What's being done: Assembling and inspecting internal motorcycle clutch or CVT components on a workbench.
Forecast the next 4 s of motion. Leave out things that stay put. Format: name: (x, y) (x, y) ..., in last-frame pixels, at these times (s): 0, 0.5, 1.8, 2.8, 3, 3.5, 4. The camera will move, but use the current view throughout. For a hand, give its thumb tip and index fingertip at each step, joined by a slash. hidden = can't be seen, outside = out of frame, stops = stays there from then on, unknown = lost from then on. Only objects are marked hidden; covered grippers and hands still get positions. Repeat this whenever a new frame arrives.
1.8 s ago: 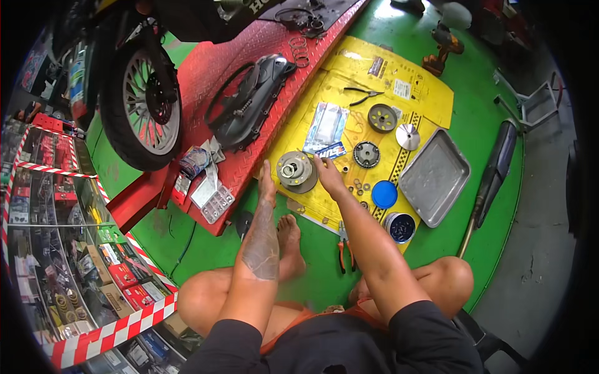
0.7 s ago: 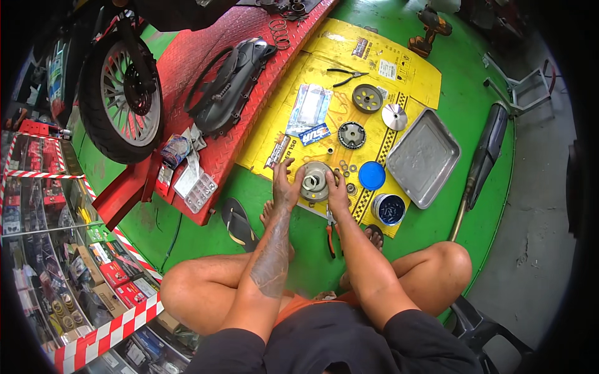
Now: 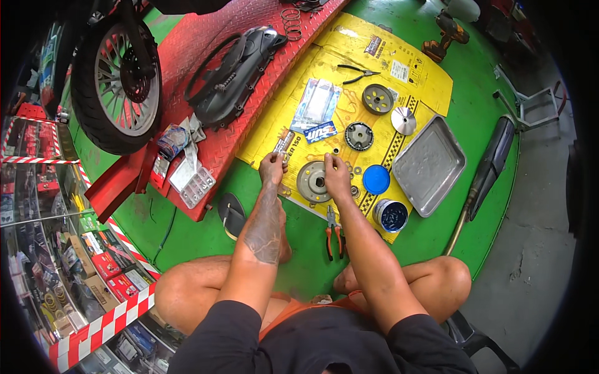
left hand: (281, 154)/(282, 156) (306, 169)/(305, 177) (305, 151)/(308, 156) (312, 155)/(307, 166) (304, 158)/(299, 171) stops
right hand: (328, 157)/(327, 163) (325, 166)/(326, 173) (342, 162)/(344, 167) (327, 167)/(328, 178) (323, 168)/(325, 178) (328, 173)/(329, 180) (329, 175)/(330, 181)

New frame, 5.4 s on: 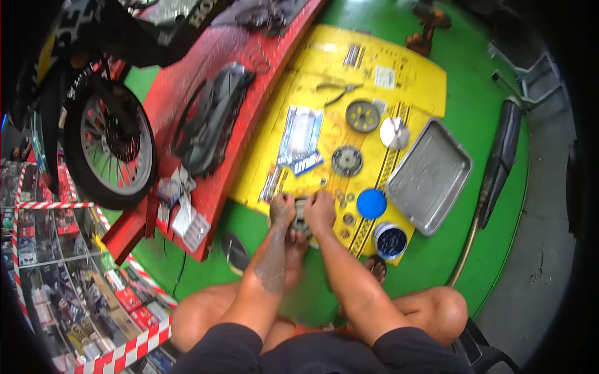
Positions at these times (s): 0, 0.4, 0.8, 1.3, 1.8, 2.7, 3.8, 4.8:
metal clutch shoe assembly: (300, 214) (293, 215) (307, 131) (307, 131) (313, 120) (109, 324) (95, 316) (112, 295)
round steel driven pulley: hidden hidden (311, 239) (307, 235) (307, 235) (307, 235) (307, 235) (295, 245)
blue coil spring: hidden hidden (299, 260) (285, 250) (289, 226) (227, 313) (271, 284) (265, 276)
left hand: (286, 197)/(286, 203) (297, 194)/(295, 194) (303, 184)/(304, 194) (296, 149)/(291, 130) (306, 137)/(322, 110) (157, 295)/(96, 218) (173, 286)/(101, 221) (154, 281)/(104, 215)
right hand: (309, 197)/(312, 202) (303, 212)/(308, 218) (308, 213)/(310, 209) (297, 254)/(295, 241) (300, 257)/(297, 239) (272, 252)/(269, 241) (304, 248)/(298, 237) (293, 241)/(290, 225)

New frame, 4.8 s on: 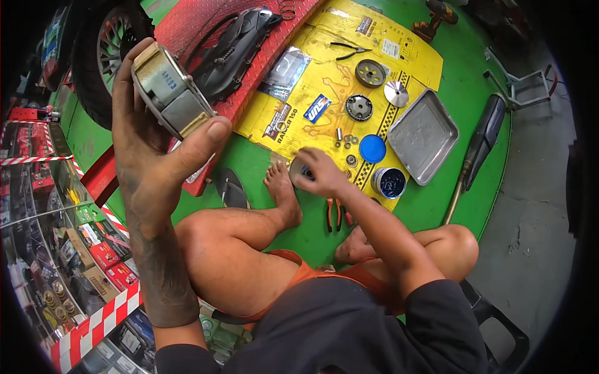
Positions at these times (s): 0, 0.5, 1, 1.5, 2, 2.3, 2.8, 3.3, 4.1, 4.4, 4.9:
metal clutch shoe assembly: (173, 92) (186, 82) (266, 97) (325, 158) (319, 159) (319, 158) (315, 158) (314, 155) stops
round steel driven pulley: (308, 171) (315, 154) stops
blue coil spring: (308, 172) (325, 158) (325, 158) hidden hidden hidden hidden hidden hidden hidden hidden
left hand: (210, 128)/(160, 46) (218, 115)/(158, 40) (291, 149)/(264, 56) (321, 179)/(323, 139) (308, 153)/(303, 141) (319, 145)/(319, 139) (306, 137)/(309, 139) (301, 121)/(303, 131) (297, 136)/(298, 141) stops
right hand: (304, 169)/(302, 152) (319, 156)/(319, 155) (330, 136)/(331, 134) (345, 142)/(338, 144) (329, 162)/(327, 162) (328, 171)/(324, 170) (326, 148)/(339, 149) (319, 127)/(332, 133) (329, 141)/(327, 148) stops

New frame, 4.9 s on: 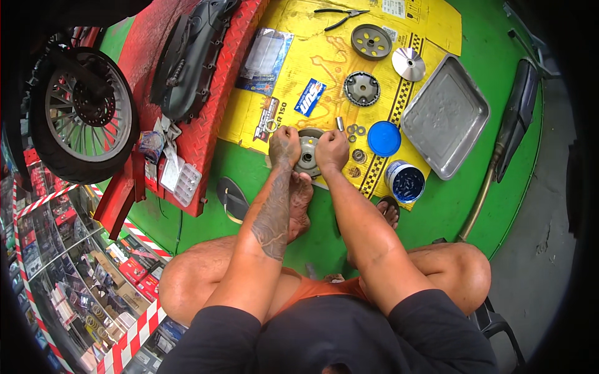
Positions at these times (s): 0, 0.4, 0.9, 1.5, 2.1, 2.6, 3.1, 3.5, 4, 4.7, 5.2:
large thin clutch nut: (272, 124) (272, 124) (272, 124) hidden hidden (268, 127) (303, 157) (305, 160) stops
left hand: (291, 132)/(292, 140) (286, 135)/(288, 141) (286, 135)/(288, 142) (287, 135)/(287, 143) (289, 132)/(282, 135) (275, 139)/(271, 123) (300, 164)/(299, 151) (304, 163)/(303, 162) (306, 167)/(302, 154) (310, 172)/(307, 153) (310, 171)/(305, 153)
right hand: (332, 136)/(329, 141) (328, 135)/(326, 141) (327, 136)/(326, 141) (300, 125)/(308, 136) stops

